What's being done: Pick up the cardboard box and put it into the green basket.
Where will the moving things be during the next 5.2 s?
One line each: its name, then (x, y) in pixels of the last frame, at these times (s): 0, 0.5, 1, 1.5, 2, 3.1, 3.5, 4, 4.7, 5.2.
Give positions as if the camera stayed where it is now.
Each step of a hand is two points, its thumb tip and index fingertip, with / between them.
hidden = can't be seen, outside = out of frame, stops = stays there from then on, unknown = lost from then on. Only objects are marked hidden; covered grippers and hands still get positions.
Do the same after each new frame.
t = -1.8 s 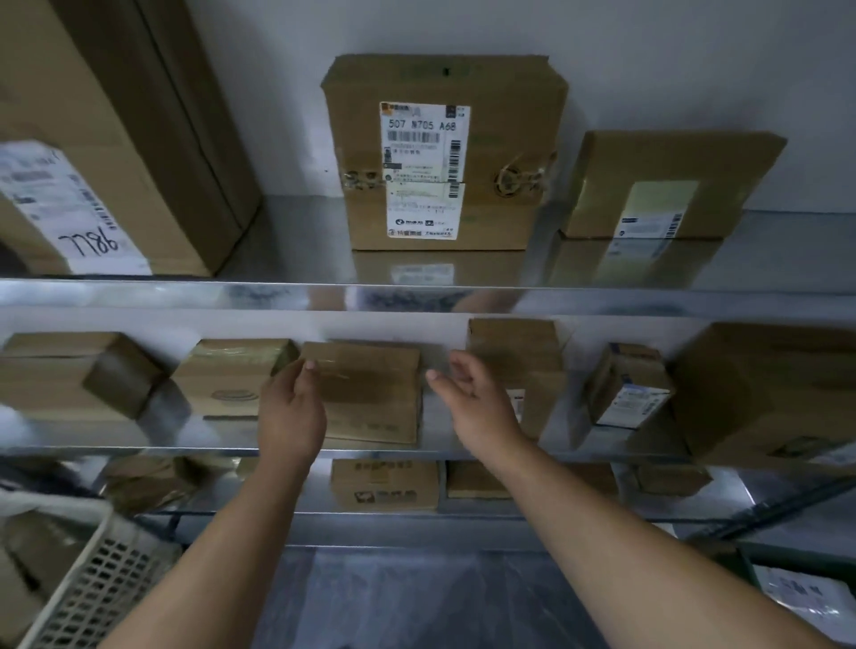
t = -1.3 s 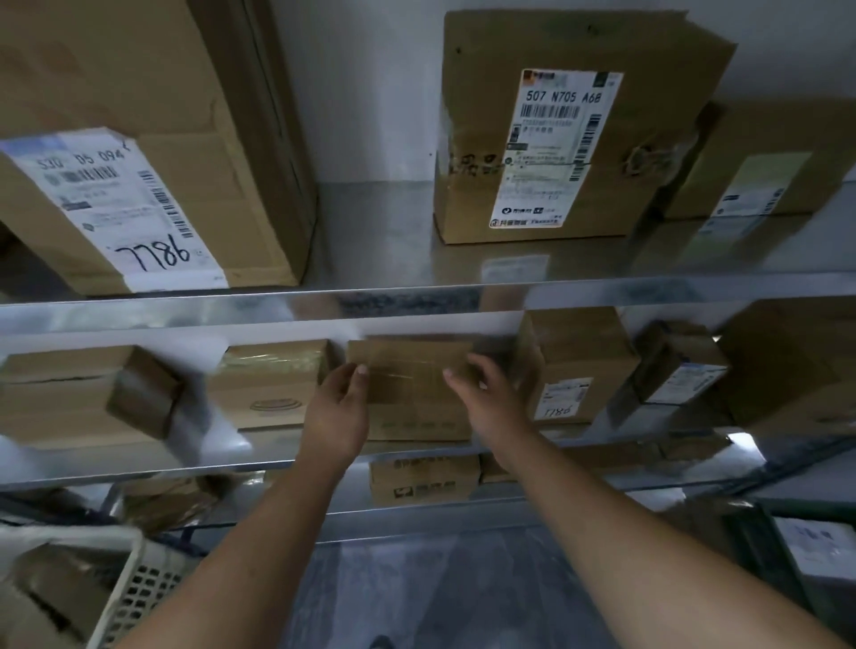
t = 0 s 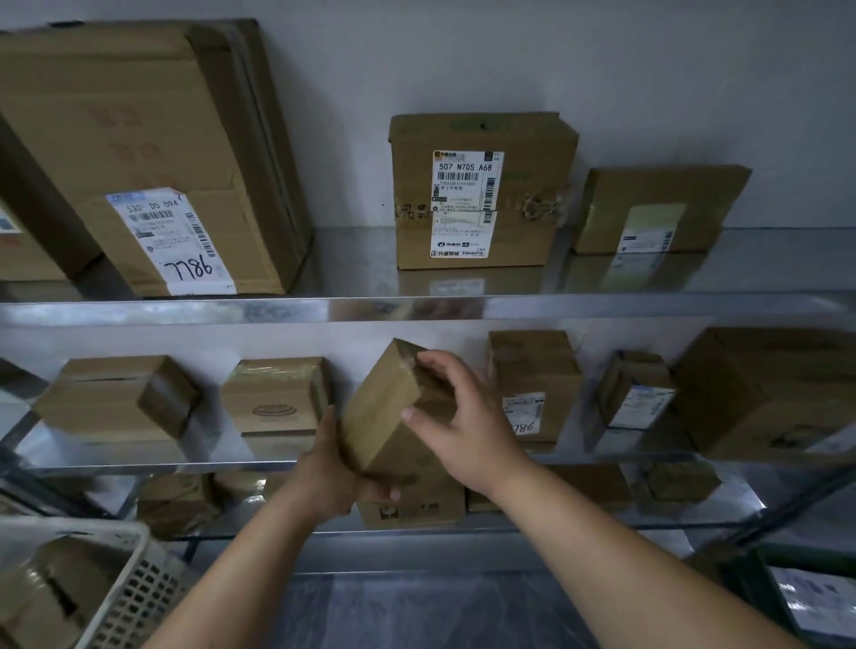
brown cardboard box with handwritten note: (399, 422) (413, 434) (416, 428) (425, 445) (428, 490) (399, 396) (412, 387) (416, 429) (389, 409) (406, 422)
left hand: (404, 503)/(334, 404) (393, 513)/(361, 441) (410, 486)/(394, 479) (365, 421)/(354, 405) (346, 385)/(361, 419) (354, 390)/(358, 403) (404, 394)/(345, 389) (385, 402)/(357, 397) (411, 465)/(335, 378) (419, 473)/(344, 403)
right hand: (406, 409)/(421, 357) (440, 399)/(463, 344) (439, 413)/(449, 380) (446, 395)/(437, 420) (451, 424)/(437, 446) (454, 380)/(469, 401) (443, 386)/(431, 406) (460, 404)/(432, 421) (423, 401)/(458, 370) (406, 385)/(420, 364)

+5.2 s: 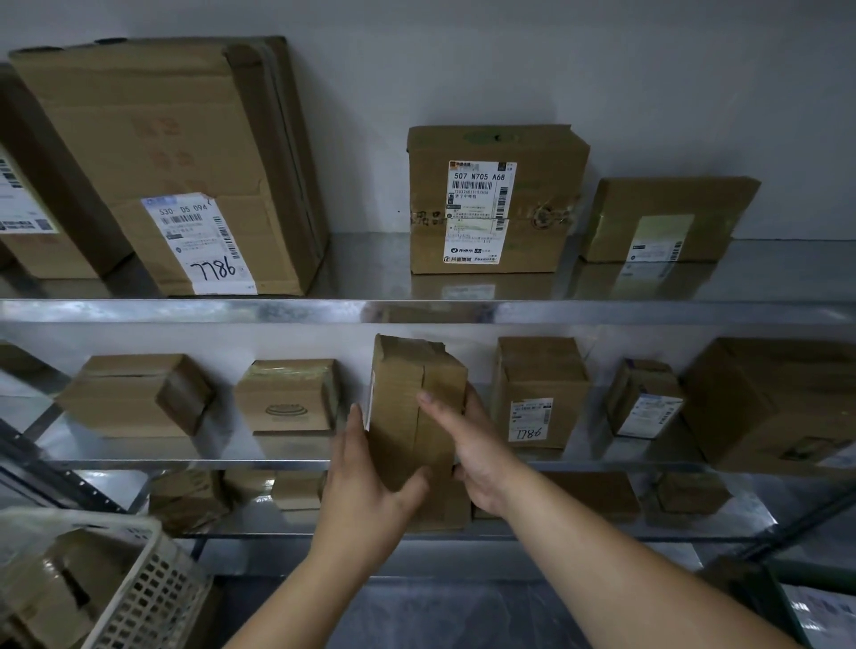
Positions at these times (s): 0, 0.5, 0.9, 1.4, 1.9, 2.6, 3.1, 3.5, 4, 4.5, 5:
brown cardboard box with handwritten note: (417, 422) (420, 426) (414, 422) (411, 421) (417, 420) (426, 492) (384, 437) (380, 421) (395, 428) (406, 429) (424, 437)
left hand: (429, 472)/(357, 402) (385, 403)/(387, 439) (391, 449)/(384, 428) (384, 469)/(389, 428) (393, 466)/(393, 417) (410, 520)/(408, 381) (387, 453)/(355, 404) (394, 439)/(366, 427) (321, 405)/(319, 399) (346, 419)/(345, 404) (361, 429)/(361, 414)
right hand: (418, 384)/(431, 365) (436, 391)/(447, 395) (440, 442)/(450, 384) (441, 392)/(445, 410) (438, 424)/(456, 419) (456, 459)/(435, 405) (410, 394)/(453, 348) (403, 433)/(437, 424) (434, 423)/(446, 394) (447, 413)/(455, 390) (466, 420)/(471, 395)

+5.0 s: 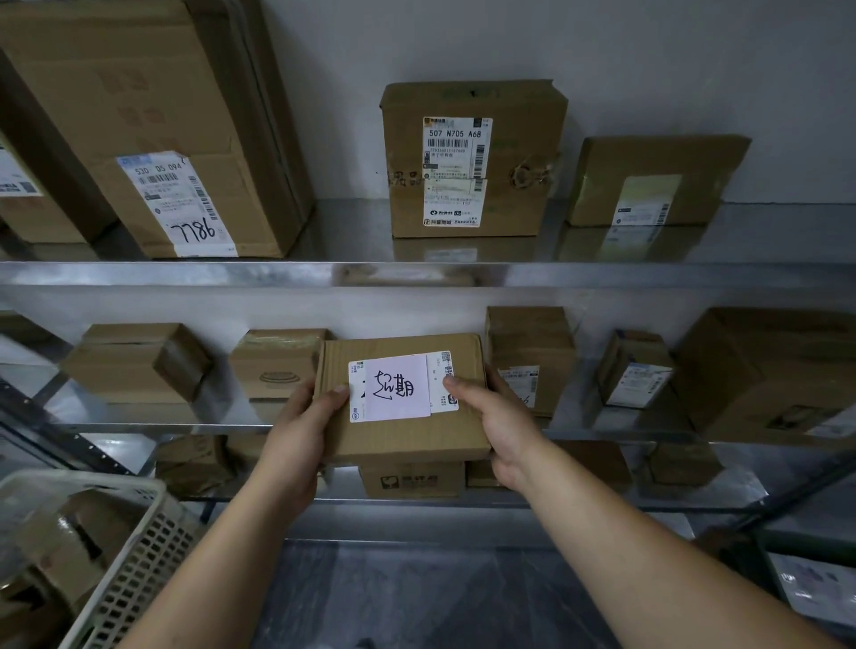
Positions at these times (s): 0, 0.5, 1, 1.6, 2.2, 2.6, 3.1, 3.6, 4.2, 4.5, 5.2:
brown cardboard box with handwritten note: (403, 397) (429, 433) (403, 508) outside outside outside outside outside outside outside outside
left hand: (341, 389)/(343, 375) (366, 420)/(365, 409) (346, 481)/(353, 464) (387, 617)/(390, 577) outside outside outside outside outside outside outside
right hand: (443, 380)/(451, 358) (470, 412)/(471, 393) (458, 488)/(467, 468) outside/(520, 634) outside outside outside outside outside outside outside

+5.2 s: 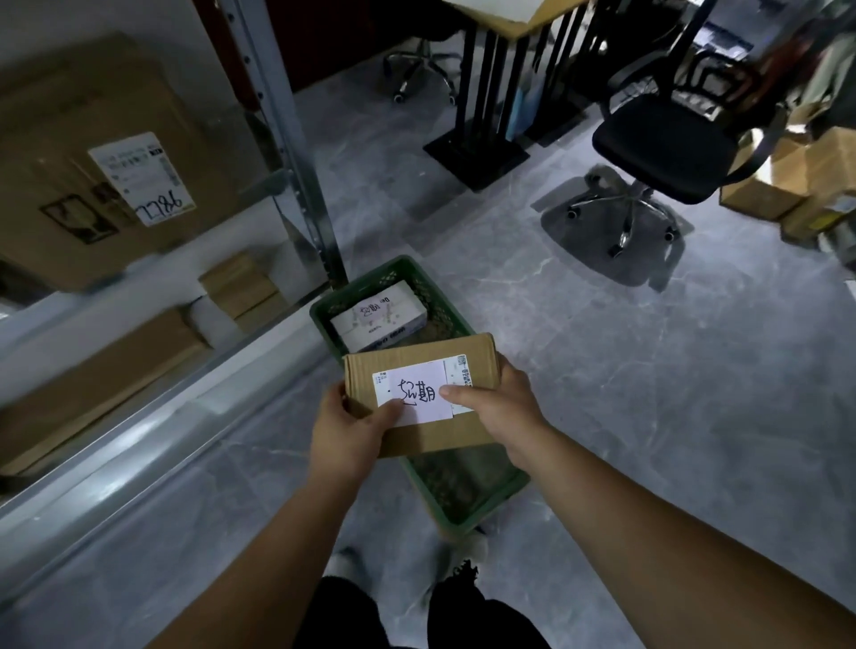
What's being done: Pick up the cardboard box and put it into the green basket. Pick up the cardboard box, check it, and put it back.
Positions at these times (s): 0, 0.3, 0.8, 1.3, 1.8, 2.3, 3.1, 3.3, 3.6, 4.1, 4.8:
brown cardboard box with handwritten note: (424, 395) (426, 371) (403, 336) (400, 333) (403, 351) stops
left hand: (398, 398)/(362, 381) (401, 372)/(370, 364) (389, 335)/(364, 336) (394, 336)/(367, 345) (395, 357)/(372, 364) (397, 361)/(360, 360) (355, 238)/(349, 240) (325, 187)/(333, 203) (280, 193)/(315, 206) (97, 382)/(177, 337) unknown
right hand: (440, 390)/(460, 368) (437, 363)/(457, 344) (415, 330)/(431, 312) (408, 326)/(422, 306) (412, 343)/(423, 323) (409, 351)/(427, 325) (395, 241)/(401, 228) (388, 208)/(392, 192) (383, 189)/(387, 173) (334, 288)/(326, 251) outside

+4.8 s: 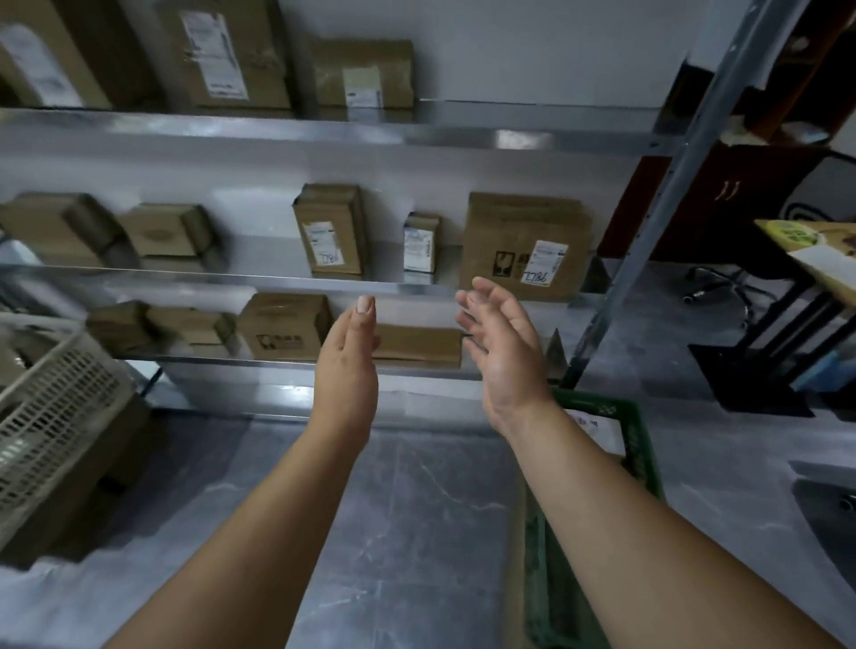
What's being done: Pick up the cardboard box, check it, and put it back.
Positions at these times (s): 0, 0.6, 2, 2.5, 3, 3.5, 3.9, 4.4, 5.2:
small cardboard box with oval logo: (166, 229) (166, 229) (166, 229) (166, 229) (166, 229) (166, 229) (166, 229) (169, 230) (114, 213)
left hand: (367, 298)/(393, 298) (101, 276)/(129, 275) outside/(23, 196) outside/(16, 168) outside/(38, 185) (37, 179)/(70, 190) (39, 171)/(69, 185) (101, 177)/(120, 189) (25, 161)/(49, 170)
right hand: (471, 295)/(469, 282) (220, 264)/(225, 251) (101, 184)/(116, 181) (96, 177)/(109, 170) (82, 185)/(105, 184) (124, 192)/(141, 189) (130, 195)/(143, 189) (140, 191)/(173, 191) (74, 173)/(97, 167)

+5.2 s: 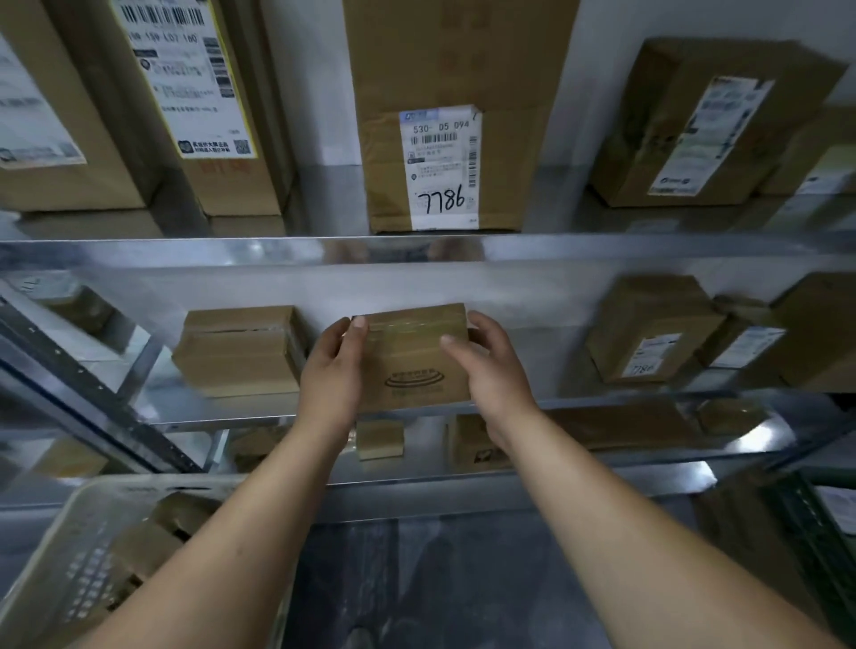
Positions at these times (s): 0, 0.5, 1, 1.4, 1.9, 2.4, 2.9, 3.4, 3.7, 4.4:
small cardboard box with oval logo: (412, 356) (426, 363) (429, 363) (427, 361) (431, 363) (451, 359) (452, 388) (421, 357) (436, 359) (442, 372)
left hand: (354, 316)/(355, 315) (370, 326)/(359, 315) (377, 357)/(352, 315) (369, 352)/(350, 320) (370, 356)/(361, 329) (381, 326)/(364, 315) (415, 331)/(414, 347) (402, 340)/(404, 357) (410, 394)/(416, 378) (430, 420)/(396, 306)
right hand: (446, 332)/(459, 311) (471, 348)/(489, 317) (484, 357)/(502, 323) (482, 348)/(500, 315) (479, 364)/(509, 318) (512, 338)/(515, 320) (508, 356)/(492, 352) (482, 347)/(480, 357) (463, 384)/(476, 346) (462, 432)/(489, 325)

